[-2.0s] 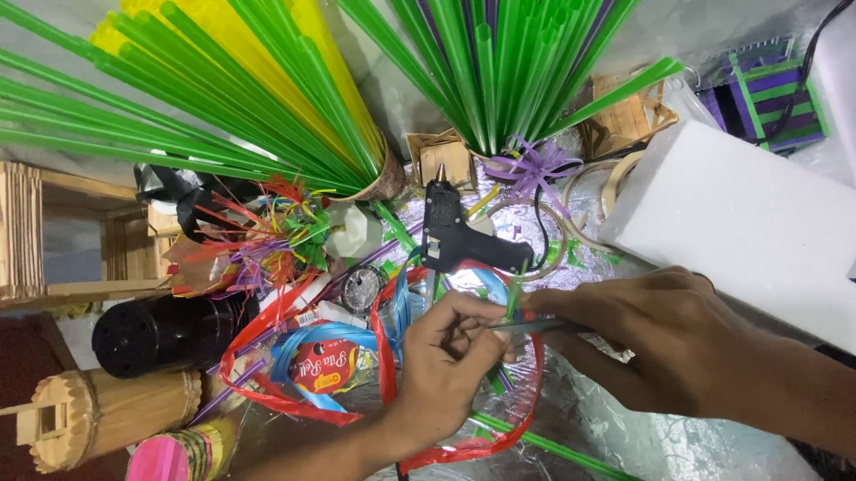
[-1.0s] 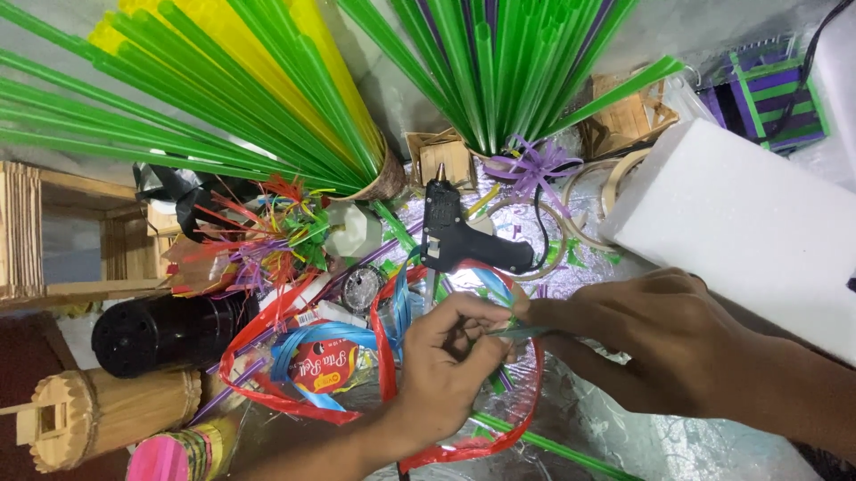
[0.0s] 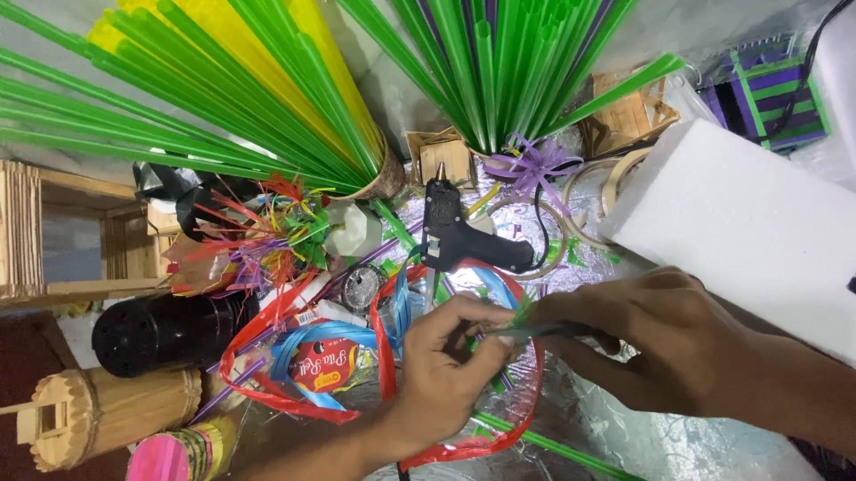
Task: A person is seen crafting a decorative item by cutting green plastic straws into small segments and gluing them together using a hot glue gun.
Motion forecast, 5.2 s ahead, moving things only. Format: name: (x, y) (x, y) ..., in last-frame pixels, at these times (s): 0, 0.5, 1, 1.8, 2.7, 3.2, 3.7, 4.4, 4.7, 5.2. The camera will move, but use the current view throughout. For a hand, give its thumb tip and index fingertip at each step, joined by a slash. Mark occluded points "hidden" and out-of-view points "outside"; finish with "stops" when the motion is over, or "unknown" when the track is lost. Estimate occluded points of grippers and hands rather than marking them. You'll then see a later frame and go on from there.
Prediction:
small fringed green straw piece: (516, 319) (519, 325) (514, 329) (517, 334) (510, 329) (508, 343) (508, 341) (515, 323) (516, 322) (505, 303)
scissors with black and orange handles: (568, 329) (568, 334) (567, 335) (566, 337) (566, 331) (567, 328) (568, 325) (577, 309) (578, 308) (583, 299)
left hand: (506, 335)/(511, 319) (506, 339)/(510, 321) (504, 336)/(508, 319) (504, 338)/(509, 322) (507, 334)/(507, 319) (504, 340)/(509, 324) (506, 331)/(521, 323) (512, 331)/(514, 340) (512, 334)/(514, 342) (504, 322)/(516, 324)
right hand: (542, 345)/(531, 314) (546, 349)/(533, 322) (546, 337)/(537, 320) (550, 342)/(531, 323) (564, 330)/(527, 311) (571, 336)/(523, 327) (581, 330)/(529, 327) (585, 303)/(528, 316) (584, 299)/(530, 308) (593, 303)/(569, 276)

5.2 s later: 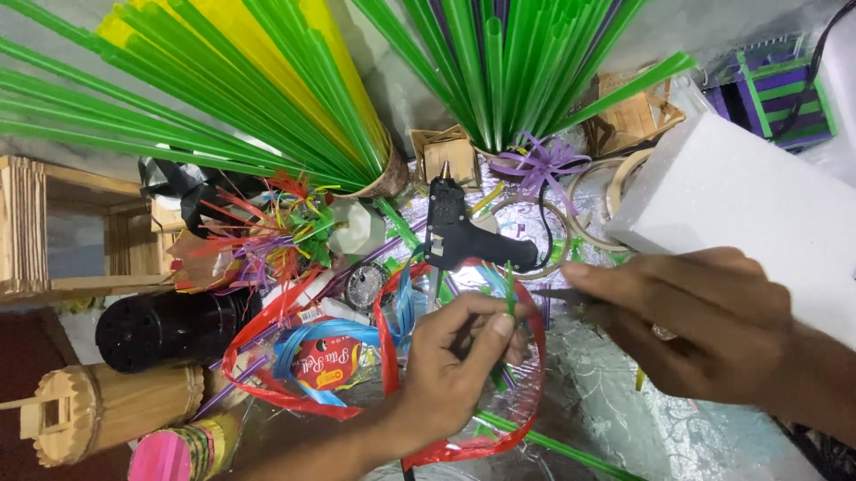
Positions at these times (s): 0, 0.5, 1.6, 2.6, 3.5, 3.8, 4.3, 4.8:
small fringed green straw piece: (510, 302) (516, 314) (520, 323) (508, 313) (512, 327) (519, 321) (510, 303) (504, 320)
scissors with black and orange handles: (588, 298) (577, 316) (585, 312) (579, 322) (579, 322) (581, 314) (638, 290) (576, 323)
left hand: (509, 321)/(520, 323) (510, 327)/(520, 323) (516, 331)/(517, 346) (502, 323)/(516, 323) (515, 330)/(529, 318) (515, 329)/(514, 341) (507, 317)/(512, 328) (491, 324)/(512, 323)
right hand: (598, 302)/(575, 275) (581, 326)/(537, 307) (595, 303)/(531, 311) (588, 334)/(534, 322) (596, 321)/(543, 325) (597, 319)/(538, 315) (648, 337)/(627, 289) (583, 329)/(526, 317)

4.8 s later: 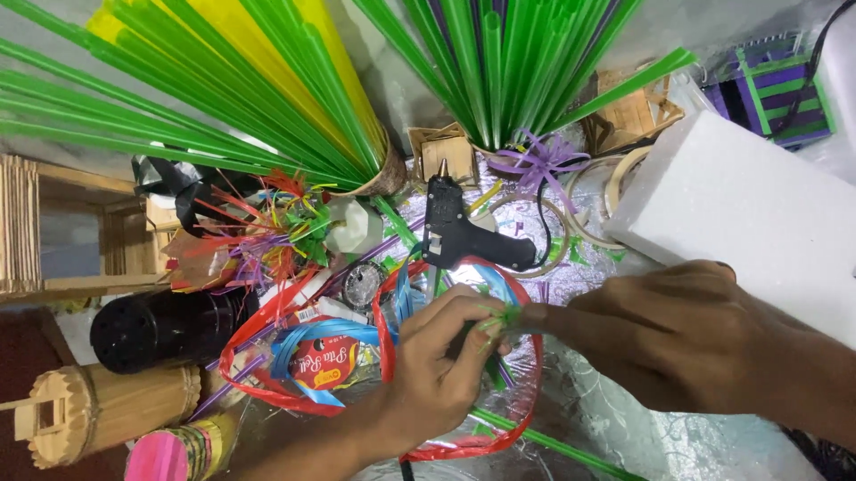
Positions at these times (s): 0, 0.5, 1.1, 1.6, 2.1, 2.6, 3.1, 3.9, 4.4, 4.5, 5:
small fringed green straw piece: (503, 319) (518, 319) (521, 320) (523, 329) (521, 318) (520, 318) (520, 328) (512, 332) (517, 327) (523, 323) (529, 318)
scissors with black and orange handles: (575, 322) (569, 328) (568, 339) (577, 353) (568, 336) (569, 330) (569, 336) (571, 333) (573, 320) (577, 315) (595, 298)
left hand: (489, 324)/(511, 322) (500, 327)/(521, 315) (503, 321)/(524, 307) (496, 318)/(521, 313) (503, 322)/(523, 306) (505, 323)/(520, 313) (505, 327)/(520, 319) (507, 332)/(526, 327) (514, 330)/(533, 321) (521, 331)/(523, 342) (520, 329)/(525, 341)
right hand: (583, 328)/(525, 317) (568, 334)/(540, 303) (569, 344)/(544, 317) (591, 363)/(568, 360) (568, 341)/(548, 319) (563, 344)/(547, 303) (564, 345)/(545, 315) (573, 347)/(532, 332) (585, 316)/(538, 320) (584, 311)/(534, 313) (583, 317)/(550, 297)

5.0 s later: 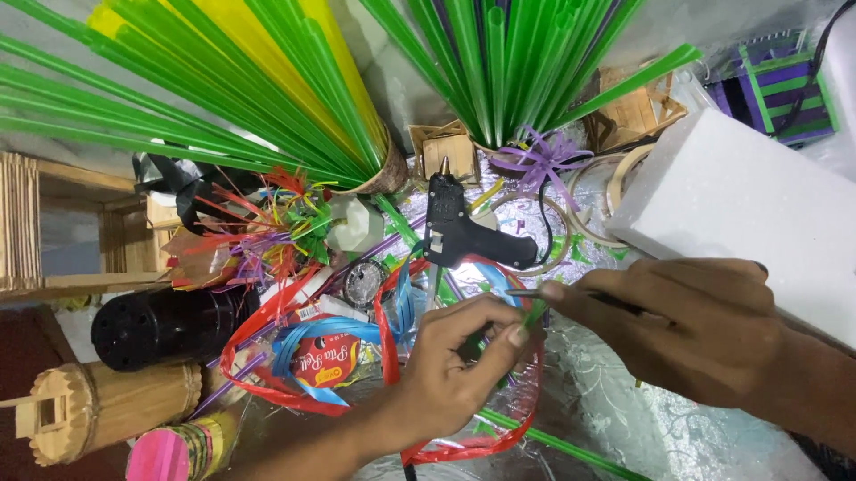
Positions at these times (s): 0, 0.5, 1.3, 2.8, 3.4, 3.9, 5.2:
small fringed green straw piece: (530, 317) (511, 306) (513, 313) (495, 302) (512, 309) (518, 317) (515, 334)
scissors with black and orange handles: (597, 297) (616, 293) (581, 331) (582, 310) (577, 320) (578, 326) (571, 345)
left hand: (520, 328)/(525, 340) (498, 318)/(518, 330) (492, 323)/(513, 329) (486, 313)/(507, 318) (496, 320)/(513, 333) (500, 327)/(516, 336) (500, 337)/(518, 336)
right hand: (584, 316)/(551, 296) (578, 293)/(574, 274) (573, 348)/(550, 286) (575, 321)/(573, 295) (573, 336)/(546, 289) (574, 340)/(545, 287) (568, 359)/(533, 326)

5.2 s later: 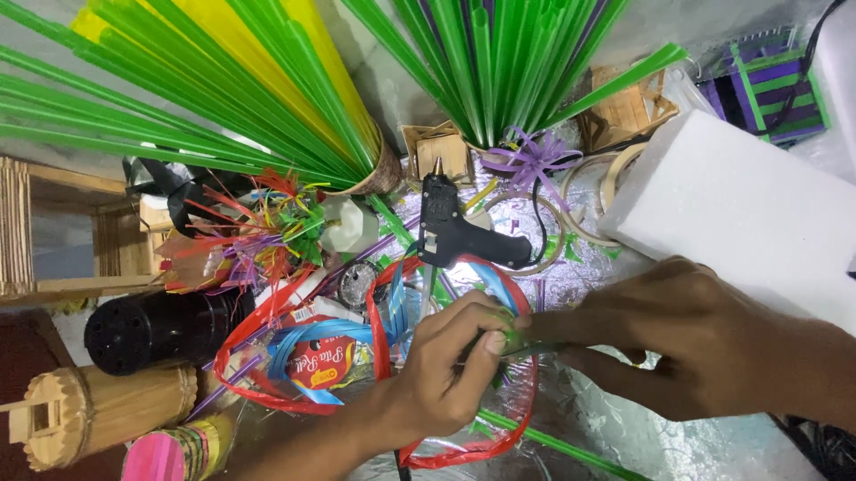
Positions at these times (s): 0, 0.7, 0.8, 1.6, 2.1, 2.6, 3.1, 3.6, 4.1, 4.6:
small fringed green straw piece: (510, 334) (507, 339) (506, 339) (507, 320) (513, 329) (518, 324) (518, 309) (492, 302) (504, 310) (508, 311)
scissors with black and orange handles: (564, 345) (567, 337) (567, 337) (568, 332) (567, 328) (579, 311) (592, 293) (589, 314) (574, 319) (564, 334)
left hand: (494, 337)/(512, 336) (497, 336)/(525, 331) (497, 337)/(525, 333) (496, 332)/(517, 347) (502, 336)/(522, 327) (508, 325)/(530, 324) (506, 324)/(518, 339) (485, 311)/(498, 324) (489, 314)/(500, 332) (494, 315)/(504, 332)
right hand: (562, 359)/(527, 327) (567, 358)/(527, 334) (567, 360)/(527, 338) (563, 351)/(523, 313) (566, 352)/(523, 322) (585, 315)/(529, 311) (579, 307)/(540, 277) (591, 314)/(573, 293) (579, 330)/(547, 277) (577, 339)/(534, 309)

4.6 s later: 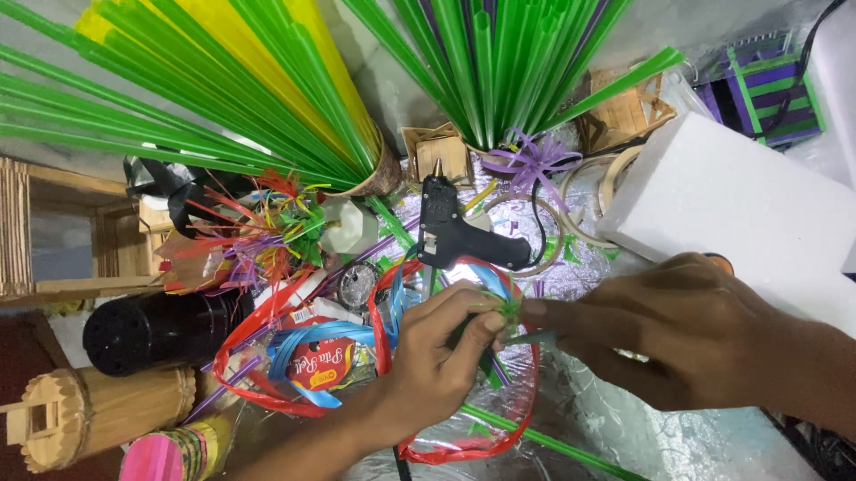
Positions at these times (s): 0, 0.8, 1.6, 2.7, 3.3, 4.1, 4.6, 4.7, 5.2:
scissors with black and orange handles: (564, 334) (567, 333) (571, 319) (588, 305) (627, 260) (576, 325) (574, 329) stops
left hand: (494, 316)/(505, 332) (502, 320)/(522, 323) (499, 318)/(525, 313) (509, 323)/(517, 344) (501, 316)/(511, 338) (488, 314)/(508, 331) (497, 320)/(517, 332) (499, 321)/(515, 333) (496, 324)/(524, 323)
right hand: (576, 339)/(534, 309) (571, 343)/(520, 320) (582, 332)/(530, 313) (603, 295)/(533, 305) (626, 261)/(592, 241) (575, 340)/(542, 277) (569, 344)/(534, 286) (568, 345)/(536, 293) (556, 341)/(523, 313)

